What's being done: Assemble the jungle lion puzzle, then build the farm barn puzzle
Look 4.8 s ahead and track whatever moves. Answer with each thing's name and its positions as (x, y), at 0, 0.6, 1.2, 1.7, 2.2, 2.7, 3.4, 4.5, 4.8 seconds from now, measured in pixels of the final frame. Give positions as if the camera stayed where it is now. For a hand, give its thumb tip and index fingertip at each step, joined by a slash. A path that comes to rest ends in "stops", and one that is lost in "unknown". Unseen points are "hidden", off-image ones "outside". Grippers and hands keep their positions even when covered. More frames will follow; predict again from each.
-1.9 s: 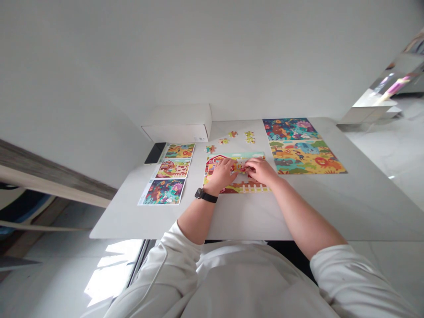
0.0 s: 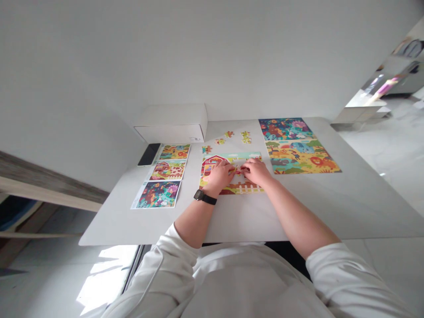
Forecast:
teal farmer puzzle piece: (207, 149) (207, 149) (207, 149) (208, 149) (210, 147) (211, 146) (234, 158) (227, 166) (229, 166)
left hand: (234, 172)/(234, 170) (229, 168)/(230, 166) (199, 151)/(194, 148) (209, 152)/(202, 149) (212, 151)/(205, 147) (212, 152)/(206, 146) (232, 163)/(228, 148) (221, 166)/(216, 156) (213, 162)/(210, 155)
right hand: (243, 171)/(240, 169) (243, 169)/(241, 166) (251, 162)/(247, 159) (249, 163)/(245, 160) (248, 163)/(244, 160) (248, 164)/(244, 160) (240, 166)/(238, 151) (237, 171)/(231, 163) (238, 172)/(232, 165)

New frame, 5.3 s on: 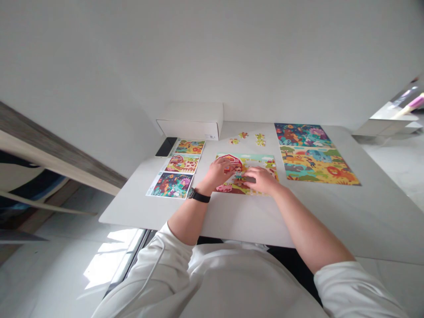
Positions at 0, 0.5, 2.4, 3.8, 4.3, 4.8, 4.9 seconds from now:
left hand: (233, 171)/(235, 170) (237, 178)/(240, 174) (238, 183)/(241, 175) (214, 151)/(220, 154) (214, 150)/(219, 154) (217, 151)/(221, 153) (218, 152)/(222, 154)

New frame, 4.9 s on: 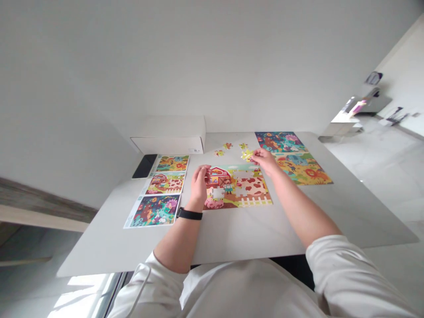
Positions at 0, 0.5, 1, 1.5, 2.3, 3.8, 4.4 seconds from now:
yellow-green puzzle piece: (247, 155) (245, 174) (240, 176) (234, 179) (245, 167) (237, 175) (238, 176)
left hand: (205, 168)/(210, 169) (218, 174)/(217, 174) (232, 180)/(229, 177) (229, 177)/(225, 179) (224, 171)/(222, 167) (233, 179)/(236, 175) (235, 182)/(238, 180)
right hand: (247, 156)/(253, 155) (247, 175)/(251, 172) (242, 179)/(245, 174) (238, 181)/(236, 178) (248, 172)/(245, 166) (241, 178)/(237, 176) (241, 177)/(237, 176)

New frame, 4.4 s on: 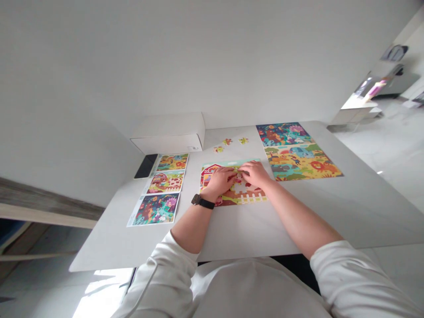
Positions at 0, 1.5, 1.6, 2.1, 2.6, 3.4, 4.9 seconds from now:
yellow-green puzzle piece: (243, 140) (243, 141) (244, 142) (245, 149) (238, 166) (233, 164) (246, 171)
left hand: (235, 178)/(238, 176) (218, 164)/(219, 161) (219, 164)/(219, 160) (227, 165)/(226, 161) (236, 166)/(231, 169) (232, 162)/(227, 167) (246, 184)/(247, 174)
right hand: (242, 173)/(237, 172) (243, 146)/(243, 142) (244, 147)/(244, 141) (247, 150)/(253, 149) (242, 170)/(247, 168) (260, 159)/(259, 155) (252, 171)/(246, 169)

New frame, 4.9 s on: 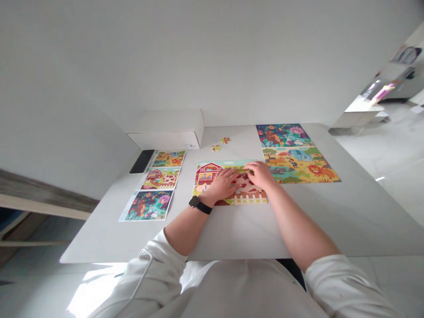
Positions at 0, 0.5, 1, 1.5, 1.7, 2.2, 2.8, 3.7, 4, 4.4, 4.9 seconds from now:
orange and green puzzle piece: (225, 140) (225, 140) (225, 140) (225, 140) (225, 140) (225, 140) (225, 140) (224, 141) (228, 142) (243, 162) (229, 172)
left hand: (241, 185)/(243, 175) (241, 185)/(242, 175) (241, 185)/(242, 175) (239, 184)/(241, 176) (238, 185)/(239, 177) (208, 195)/(210, 173) (210, 188)/(213, 169) (196, 164)/(198, 161) (200, 163)/(202, 159) (215, 159)/(215, 157) (221, 174)/(219, 174)
right hand: (248, 172)/(242, 170) (247, 172)/(242, 171) (248, 173)/(242, 171) (252, 172)/(243, 173) (251, 173)/(242, 174) (247, 197)/(240, 177) (249, 194)/(242, 175) (226, 144)/(228, 139) (229, 143)/(233, 139) (244, 162)/(248, 158) (235, 172)/(237, 167)

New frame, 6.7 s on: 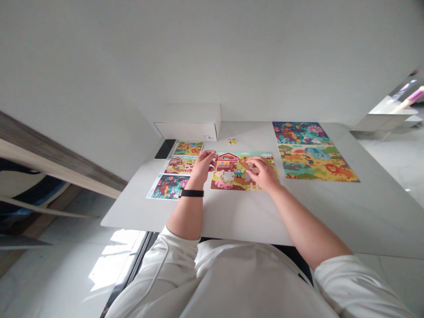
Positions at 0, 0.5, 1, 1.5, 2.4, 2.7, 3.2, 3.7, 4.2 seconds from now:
orange and green puzzle piece: (243, 163) (227, 176) stops
yellow and pink puzzle piece: (233, 141) (233, 141) (233, 141) (233, 141) (233, 141) (233, 141) (232, 142) (238, 139) (260, 155)
left hand: (217, 153)/(214, 155) (221, 168)/(221, 164) (223, 172)/(222, 165) (223, 173)/(222, 165) (222, 164)/(221, 161) (215, 153)/(216, 152) (209, 152)/(214, 152) (209, 151)/(214, 150) (230, 155)/(230, 155)
right hand: (249, 169)/(245, 164) (236, 178)/(231, 174) (230, 179)/(227, 177) (231, 179)/(226, 177) (238, 172)/(233, 167) (248, 152)/(246, 149) (234, 144)/(233, 140) (238, 140)/(244, 139) (261, 159)/(267, 159)

